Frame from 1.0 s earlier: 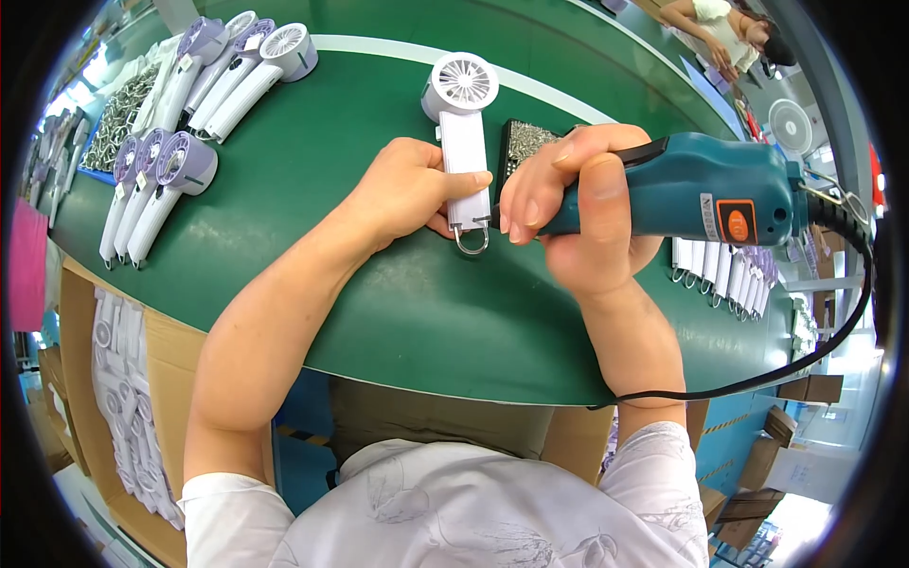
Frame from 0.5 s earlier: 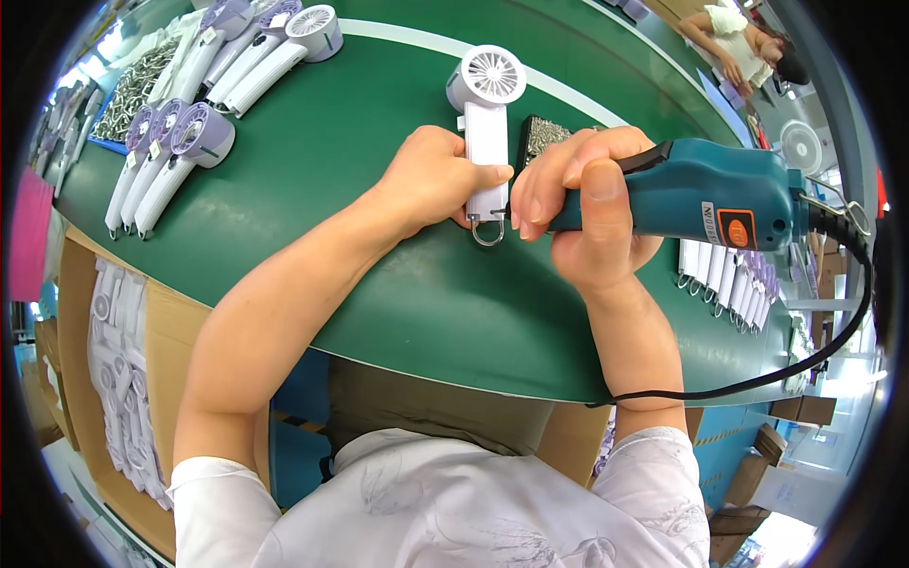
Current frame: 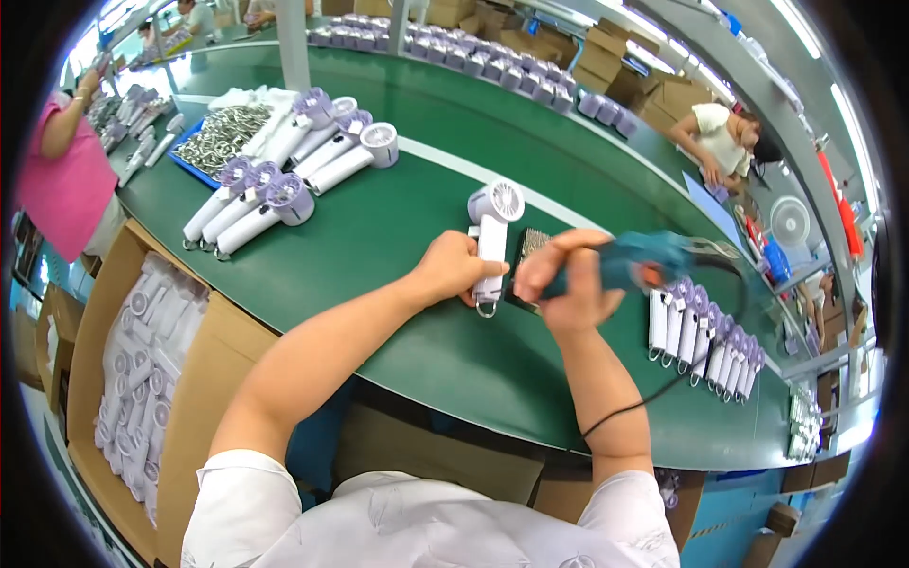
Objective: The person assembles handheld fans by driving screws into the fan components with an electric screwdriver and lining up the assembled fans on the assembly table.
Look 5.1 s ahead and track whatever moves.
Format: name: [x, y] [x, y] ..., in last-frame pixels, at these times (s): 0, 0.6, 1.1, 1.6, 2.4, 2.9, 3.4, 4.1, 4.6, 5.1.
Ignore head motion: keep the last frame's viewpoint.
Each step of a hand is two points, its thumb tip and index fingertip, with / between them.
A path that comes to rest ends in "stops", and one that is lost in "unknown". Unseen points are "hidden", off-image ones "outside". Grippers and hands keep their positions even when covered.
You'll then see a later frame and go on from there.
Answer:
white and purple handheld fan: [493, 237] [442, 341] [480, 369] [470, 364] [473, 369] [487, 375] [496, 363] stops
teal electric screwdriver: [611, 266] [548, 300] [534, 312] [536, 312] [536, 303] [640, 292] [627, 226] [604, 219] [589, 214] [625, 236]
left hand: [496, 268]/[480, 276] [426, 373]/[419, 350] [457, 384]/[452, 342] [464, 340]/[482, 286] [463, 351]/[483, 299] [480, 361]/[501, 315] [490, 351]/[507, 302] stops
right hand: [583, 252]/[568, 243] [524, 309]/[518, 309] [516, 315]/[513, 329] [510, 319]/[511, 329] [509, 335]/[525, 329] [612, 280]/[601, 278] [610, 192]/[598, 199] unknown

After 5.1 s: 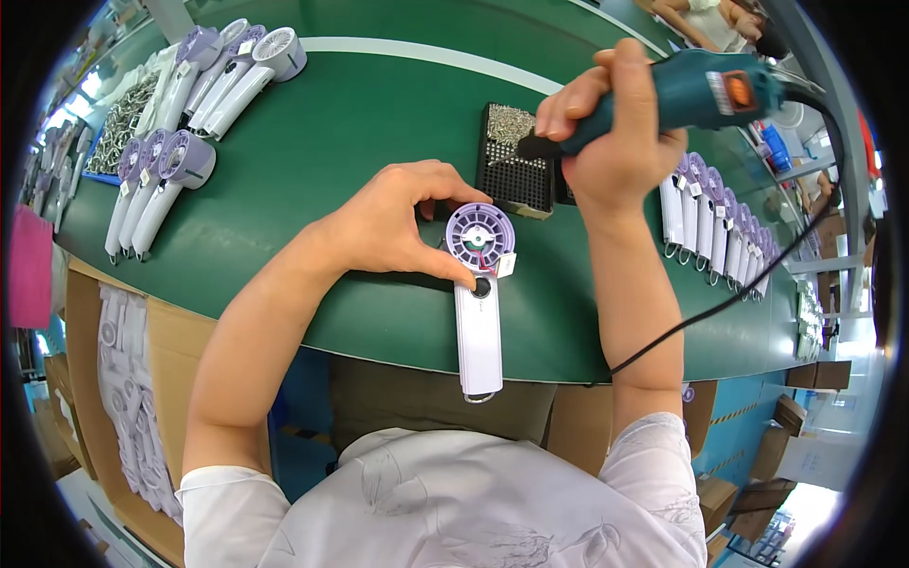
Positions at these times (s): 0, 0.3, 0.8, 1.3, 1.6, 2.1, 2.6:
white and purple handheld fan: [479, 295] [478, 294] [481, 296] [489, 297] [469, 292] [491, 324] [490, 303]
teal electric screwdriver: [646, 106] [643, 126] [612, 139] [577, 187] [541, 162] [526, 189] [732, 190]
left hand: [468, 284]/[486, 208] [470, 281]/[482, 206] [470, 283]/[479, 214] [478, 283]/[489, 217] [467, 269]/[478, 171] [486, 228]/[498, 164] [480, 287]/[499, 215]
right hand: [629, 53]/[595, 53] [650, 70]/[569, 65] [542, 98]/[506, 108] [479, 190]/[499, 186] [434, 207]/[448, 200] [443, 264]/[469, 218] [732, 150]/[716, 146]

